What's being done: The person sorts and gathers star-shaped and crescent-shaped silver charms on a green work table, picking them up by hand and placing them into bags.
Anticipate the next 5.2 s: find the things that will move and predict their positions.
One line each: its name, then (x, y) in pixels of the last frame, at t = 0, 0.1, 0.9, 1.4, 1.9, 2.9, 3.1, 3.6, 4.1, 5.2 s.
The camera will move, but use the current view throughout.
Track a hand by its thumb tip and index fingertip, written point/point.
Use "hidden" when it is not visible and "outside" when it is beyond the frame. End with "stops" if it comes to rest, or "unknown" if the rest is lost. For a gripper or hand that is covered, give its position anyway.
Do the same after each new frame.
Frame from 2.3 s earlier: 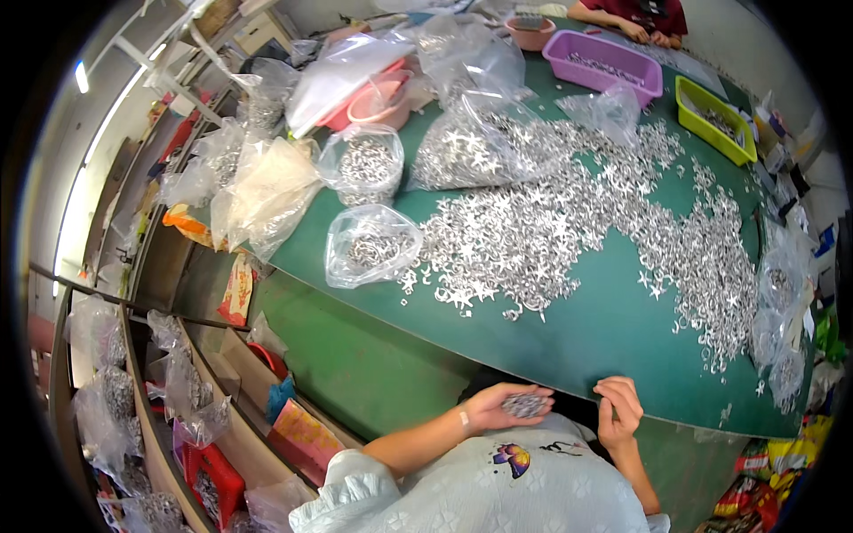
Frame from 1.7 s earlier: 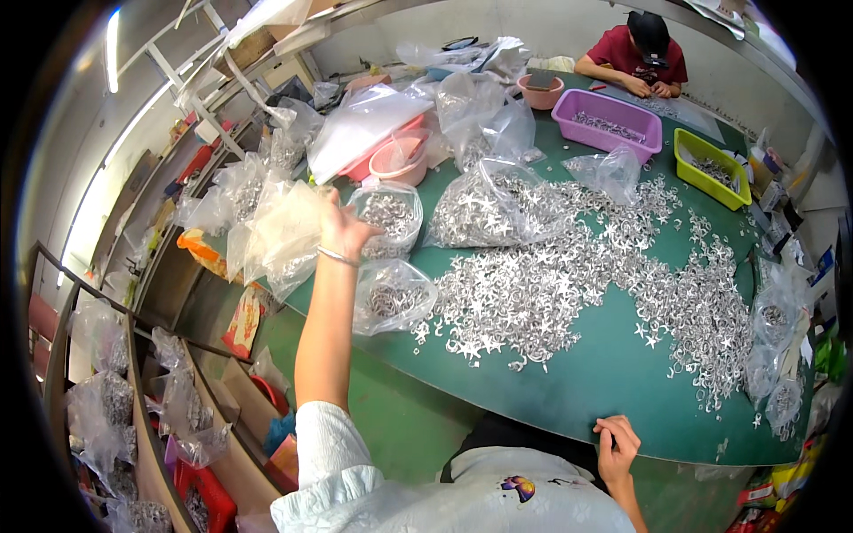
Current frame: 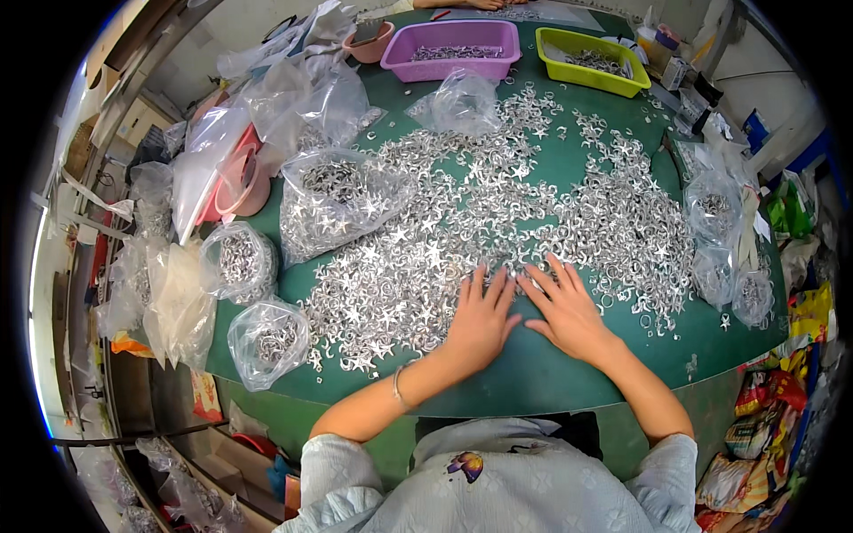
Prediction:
silver crescent charm: hidden hidden (517, 325) (519, 322) (528, 331) (521, 343) (516, 343) (517, 350) (526, 358) hidden
left hand: (506, 301)/(505, 264) (507, 328)/(513, 293) (457, 344)/(463, 314) (489, 350)/(494, 327) (511, 352)/(510, 324) (515, 354)/(518, 335) (510, 352)/(511, 331) (510, 357)/(516, 343) (491, 341)/(495, 330) (507, 371)/(512, 356)
right hand: (524, 310)/(520, 267) (533, 330)/(526, 287) (585, 327)/(592, 299) (524, 337)/(528, 322) (534, 335)/(534, 330) (527, 351)/(529, 343) (522, 352)/(523, 343) (529, 355)/(526, 352) (531, 367)/(532, 359) (530, 363)/(528, 334)

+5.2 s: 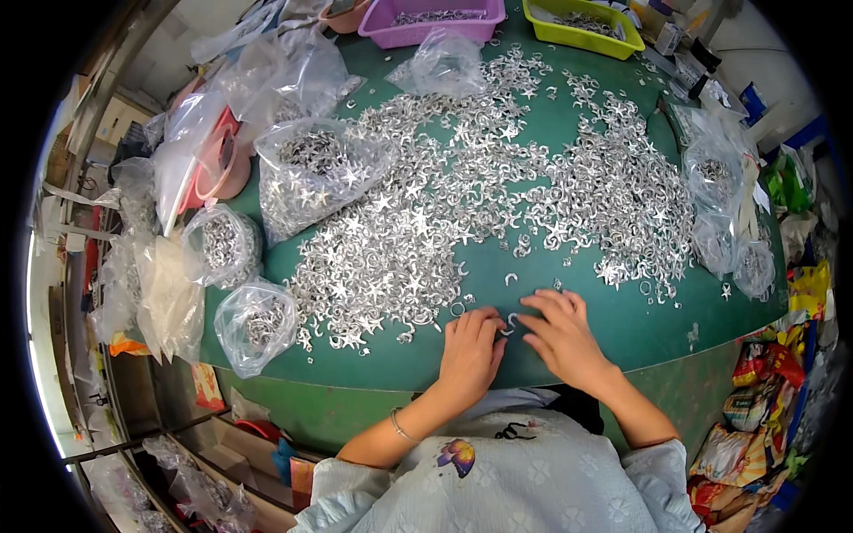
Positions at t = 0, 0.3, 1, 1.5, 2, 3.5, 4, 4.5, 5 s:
left hand: (504, 340)/(508, 324) (506, 349)/(513, 323) (509, 343)/(525, 321) (490, 337)/(503, 310) (501, 354)/(526, 327) (480, 293)/(482, 265) (479, 286)/(479, 258) (490, 264)/(497, 232) (496, 320)/(507, 288)
right hand: (527, 331)/(524, 301) (529, 337)/(515, 314) (527, 290)/(521, 260) (521, 332)/(513, 300) (561, 271)/(557, 245) (523, 287)/(516, 257) (525, 279)/(523, 245) (530, 261)/(528, 229) (521, 255)/(511, 228)

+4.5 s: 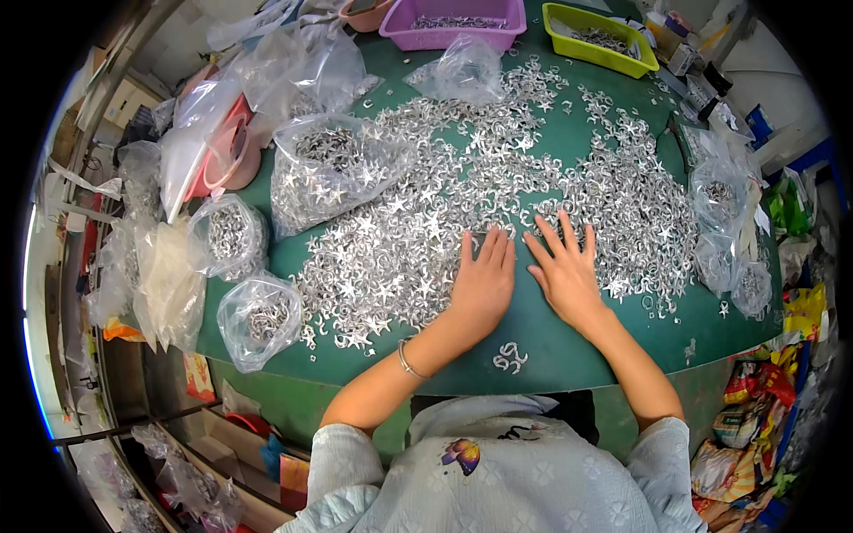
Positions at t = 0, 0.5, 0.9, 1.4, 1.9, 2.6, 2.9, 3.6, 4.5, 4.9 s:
left hand: (497, 274)/(506, 243) (500, 329)/(512, 298) (485, 328)/(493, 294) (485, 342)/(499, 313) (483, 371)/(500, 341) (452, 373)/(461, 345) (444, 353)/(447, 322) (453, 346)/(461, 317) (428, 328)/(423, 291) (425, 303)/(413, 264)
right hand: (536, 273)/(536, 242) (527, 267)/(520, 240) (534, 324)/(534, 286) (536, 304)/(536, 275) (529, 354)/(525, 314) (517, 380)/(506, 334) (525, 348)/(518, 306) (537, 357)/(533, 303) (454, 315)/(437, 269) (457, 267)/(436, 236)

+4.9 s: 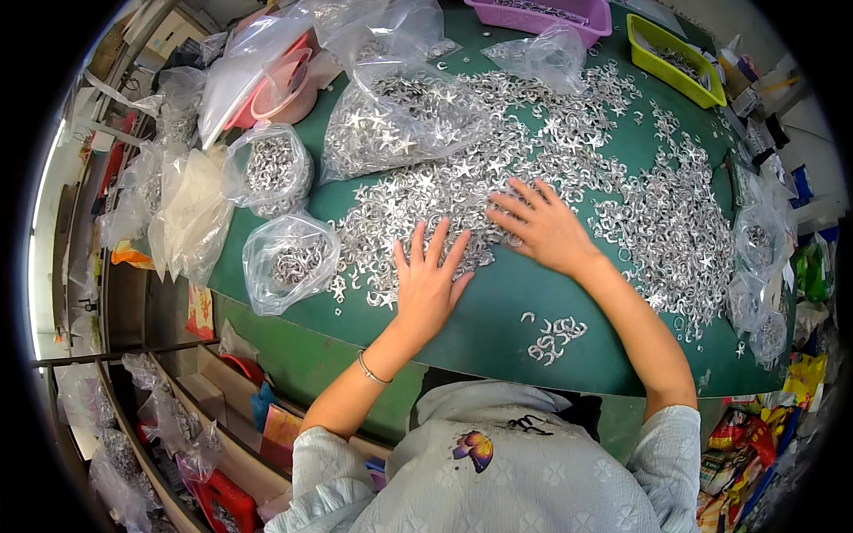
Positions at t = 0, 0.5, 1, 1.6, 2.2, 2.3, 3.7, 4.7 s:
small cluster of silver crescent charms: (554, 338) (554, 338) (554, 338) (572, 331) (553, 335) stops
left hand: (466, 275)/(465, 232) (454, 249)/(442, 208) (449, 242)/(434, 207) (539, 354)/(565, 332) (494, 277)/(507, 250) (493, 277)/(509, 252) (502, 280)/(518, 245) (488, 272)/(489, 245)
right hand: (506, 246)/(492, 210) (571, 160)/(571, 136) (532, 240)/(522, 217) (542, 266)/(537, 241) (551, 292)/(550, 259) (548, 295)/(545, 264) (559, 272)/(548, 245) (517, 270)/(507, 237)

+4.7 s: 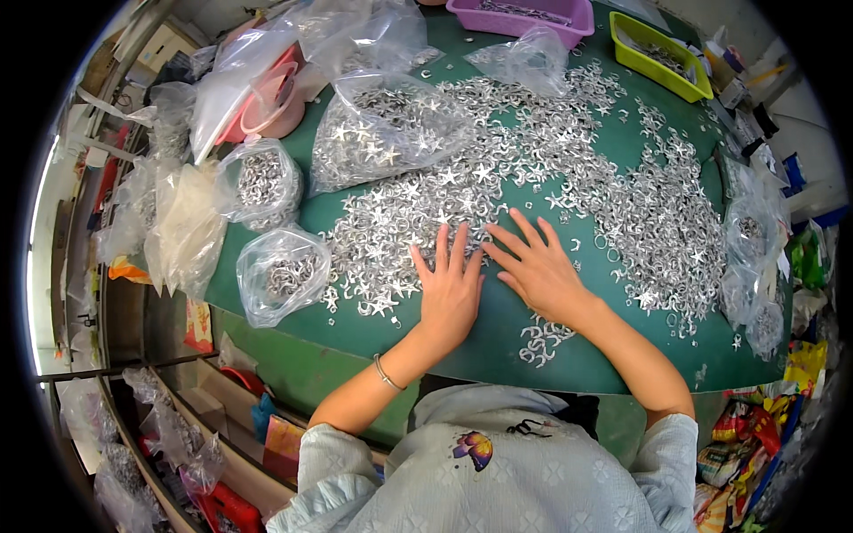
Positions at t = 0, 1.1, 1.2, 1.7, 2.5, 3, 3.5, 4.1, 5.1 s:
left hand: (478, 278)/(478, 251) (471, 289)/(479, 261) (485, 299)/(504, 267) (498, 312)/(523, 275) (530, 304)/(557, 283) (504, 273)/(537, 245) (496, 277)/(525, 244) (509, 302)/(544, 266) (501, 293)/(518, 271)
right hand: (506, 274)/(495, 242) (545, 317)/(534, 283) (544, 307)/(538, 266) (552, 307)/(551, 267) (556, 222)/(565, 191) (559, 277)/(559, 246) (581, 272)/(578, 246) (567, 299)/(562, 264) (565, 329)/(576, 282)

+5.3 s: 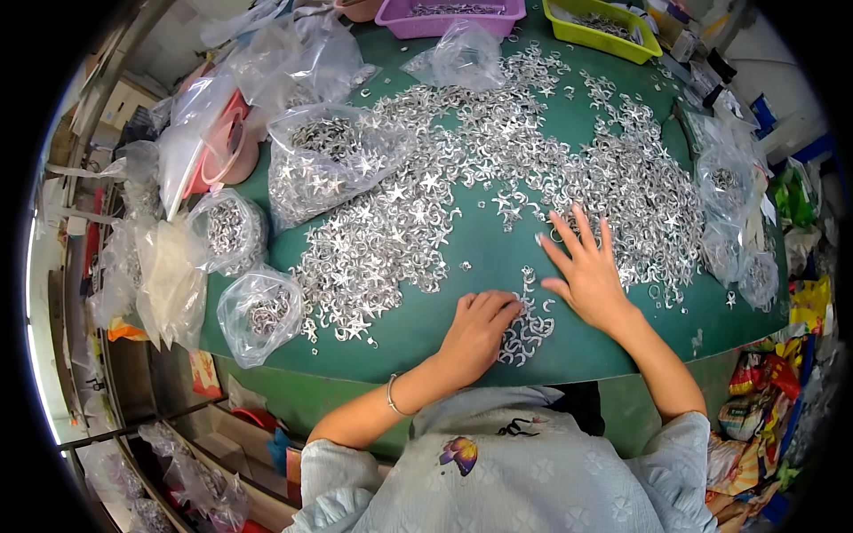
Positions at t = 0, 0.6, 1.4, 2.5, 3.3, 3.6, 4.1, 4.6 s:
small silver charm: hidden hidden hidden hidden hidden hidden (521, 255) (489, 94)
left hand: (495, 323)/(517, 300) (507, 271)/(510, 263) (461, 246)/(461, 217) (491, 311)/(518, 284) (500, 289)/(505, 256) (525, 319)/(534, 286) (496, 321)/(505, 297) (493, 304)/(500, 276)
right hand: (542, 287)/(545, 242) (542, 329)/(538, 282) (572, 227)/(568, 205) (521, 273)/(514, 241) (533, 273)/(524, 246) (528, 231)/(526, 214) (522, 251)/(525, 247) (500, 94)/(489, 86)

